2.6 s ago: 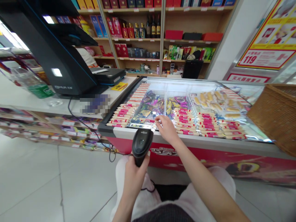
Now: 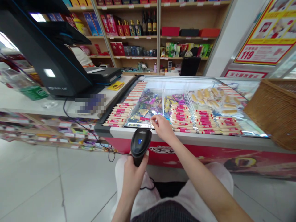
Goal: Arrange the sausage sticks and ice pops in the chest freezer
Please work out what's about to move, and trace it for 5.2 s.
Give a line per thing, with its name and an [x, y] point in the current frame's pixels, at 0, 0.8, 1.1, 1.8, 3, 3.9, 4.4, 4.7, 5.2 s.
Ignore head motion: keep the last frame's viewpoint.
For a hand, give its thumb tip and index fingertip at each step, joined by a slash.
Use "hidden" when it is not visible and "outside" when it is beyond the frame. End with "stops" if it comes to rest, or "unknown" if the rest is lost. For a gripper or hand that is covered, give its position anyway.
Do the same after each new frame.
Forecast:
sausage stick with pink label: [145, 119] [179, 108] hidden hidden hidden hidden hidden hidden hidden
sausage stick with pink label: hidden hidden hidden [129, 113] [161, 109] hidden hidden hidden hidden
sausage stick with pink label: hidden hidden hidden hidden hidden [125, 108] [131, 111] [147, 118] [146, 119]
left hand: [148, 153]/[143, 158] [150, 154]/[146, 155] [145, 156]/[142, 156] [142, 157]/[139, 158] [148, 154]/[144, 156] [142, 157]/[140, 156] [142, 156]/[139, 156] [147, 154]/[144, 154] [146, 152]/[142, 157]
right hand: [152, 121]/[151, 122] [185, 108]/[181, 106] [146, 114]/[143, 113] [138, 114]/[136, 114] [171, 113]/[168, 111] [131, 110]/[129, 108] [138, 113]/[135, 113] [151, 117]/[149, 119] [153, 116]/[151, 120]

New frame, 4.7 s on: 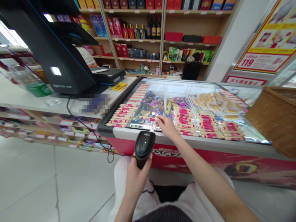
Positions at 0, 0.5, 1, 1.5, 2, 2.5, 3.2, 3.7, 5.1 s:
black barcode scanner: [144, 146] [143, 144] [144, 144] [145, 146] [139, 149] [147, 149] [145, 142] [144, 143] [126, 149]
sausage stick with pink label: [151, 119] [150, 120] [169, 115] hidden hidden hidden hidden hidden hidden
sausage stick with pink label: hidden hidden hidden hidden [127, 105] [139, 98] [153, 122] [153, 121] hidden
left hand: [151, 155]/[147, 156] [150, 153]/[145, 159] [152, 154]/[147, 159] [152, 155]/[148, 157] [144, 158]/[141, 158] [150, 157]/[148, 156] [152, 151]/[148, 154] [152, 153]/[147, 155] [135, 158]/[132, 165]
right hand: [155, 118]/[153, 120] [157, 118]/[155, 121] [179, 117]/[175, 114] [178, 116]/[173, 114] [135, 104]/[130, 103] [145, 100]/[143, 99] [160, 123]/[156, 122] [162, 124]/[157, 121] [122, 124]/[120, 124]

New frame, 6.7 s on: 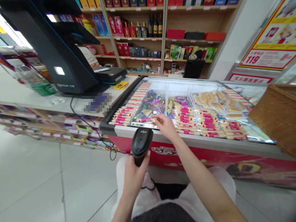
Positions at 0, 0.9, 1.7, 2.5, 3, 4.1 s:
sausage stick with pink label: [147, 120] [182, 107] hidden hidden hidden hidden
sausage stick with pink label: hidden hidden [136, 109] [151, 119] [151, 119] [180, 112]
right hand: [154, 121]/[150, 119] [187, 107]/[181, 105] [146, 111]/[141, 111] [159, 119]/[154, 119] [160, 119]/[154, 118] [182, 114]/[178, 113]

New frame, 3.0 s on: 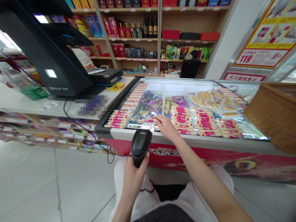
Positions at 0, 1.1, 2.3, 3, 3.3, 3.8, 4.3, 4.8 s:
black barcode scanner: [141, 144] [143, 146] [136, 150] [143, 145] [144, 145] [143, 145] [145, 145] [145, 146]
sausage stick with pink label: [147, 120] [177, 112] hidden hidden hidden hidden hidden hidden
sausage stick with pink label: hidden hidden [126, 112] [144, 122] [147, 122] [147, 122] [184, 106] [181, 107]
left hand: [149, 154]/[144, 157] [151, 155]/[147, 158] [142, 159]/[139, 159] [150, 155]/[146, 156] [151, 154]/[147, 158] [150, 154]/[146, 158] [152, 155]/[148, 158] [153, 155]/[148, 161]
right hand: [156, 120]/[151, 120] [178, 114]/[174, 114] [136, 112]/[130, 112] [155, 124]/[150, 122] [155, 124]/[151, 122] [154, 124]/[151, 122] [190, 110]/[188, 106] [189, 107]/[183, 106]

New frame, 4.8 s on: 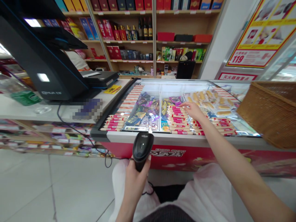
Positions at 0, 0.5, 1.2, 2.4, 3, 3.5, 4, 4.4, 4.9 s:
black barcode scanner: [142, 147] [139, 149] [133, 151] [139, 146] [141, 147] [143, 147] [132, 152] [131, 152] [139, 149]
sausage stick with pink label: hidden hidden [121, 117] [141, 122] [191, 108] [186, 109] hidden hidden hidden
sausage stick with pink label: hidden hidden hidden hidden hidden hidden [114, 119] [120, 118] [140, 124]
left hand: [151, 157]/[146, 163] [145, 159]/[141, 161] [140, 160]/[137, 164] [147, 156]/[143, 158] [150, 157]/[145, 161] [152, 156]/[147, 159] [140, 162]/[136, 167] [138, 161]/[134, 168] [144, 159]/[141, 161]
right hand: [184, 107]/[179, 107] [139, 118]/[134, 118] [132, 117]/[127, 118] [150, 125]/[146, 122] [197, 110]/[194, 107] [193, 110]/[187, 107] [126, 121]/[122, 119] [132, 118]/[127, 119] [147, 126]/[145, 126]

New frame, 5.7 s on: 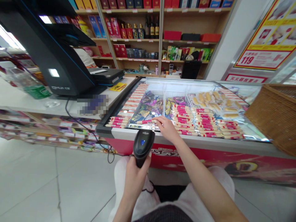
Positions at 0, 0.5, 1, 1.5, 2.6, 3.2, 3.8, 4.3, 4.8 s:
black barcode scanner: [143, 145] [145, 145] [148, 146] [138, 149] [145, 146] [146, 145] [147, 146] [142, 147] hidden
sausage stick with pink label: [147, 121] [166, 113] [188, 118] hidden hidden hidden hidden hidden hidden
sausage stick with pink label: hidden hidden hidden [118, 119] [150, 124] [151, 123] [183, 105] hidden hidden
left hand: [151, 154]/[147, 158] [152, 155]/[147, 157] [154, 156]/[150, 158] [145, 159]/[141, 162] [151, 156]/[148, 156] [154, 155]/[150, 158] [155, 156]/[150, 160] [149, 157]/[144, 159] unknown
right hand: [155, 121]/[151, 121] [176, 115]/[171, 113] [193, 121]/[189, 118] [135, 121]/[130, 121] [158, 125]/[154, 122] [158, 126]/[154, 122] [190, 106]/[186, 104] [158, 114]/[152, 114] [127, 120]/[122, 120]

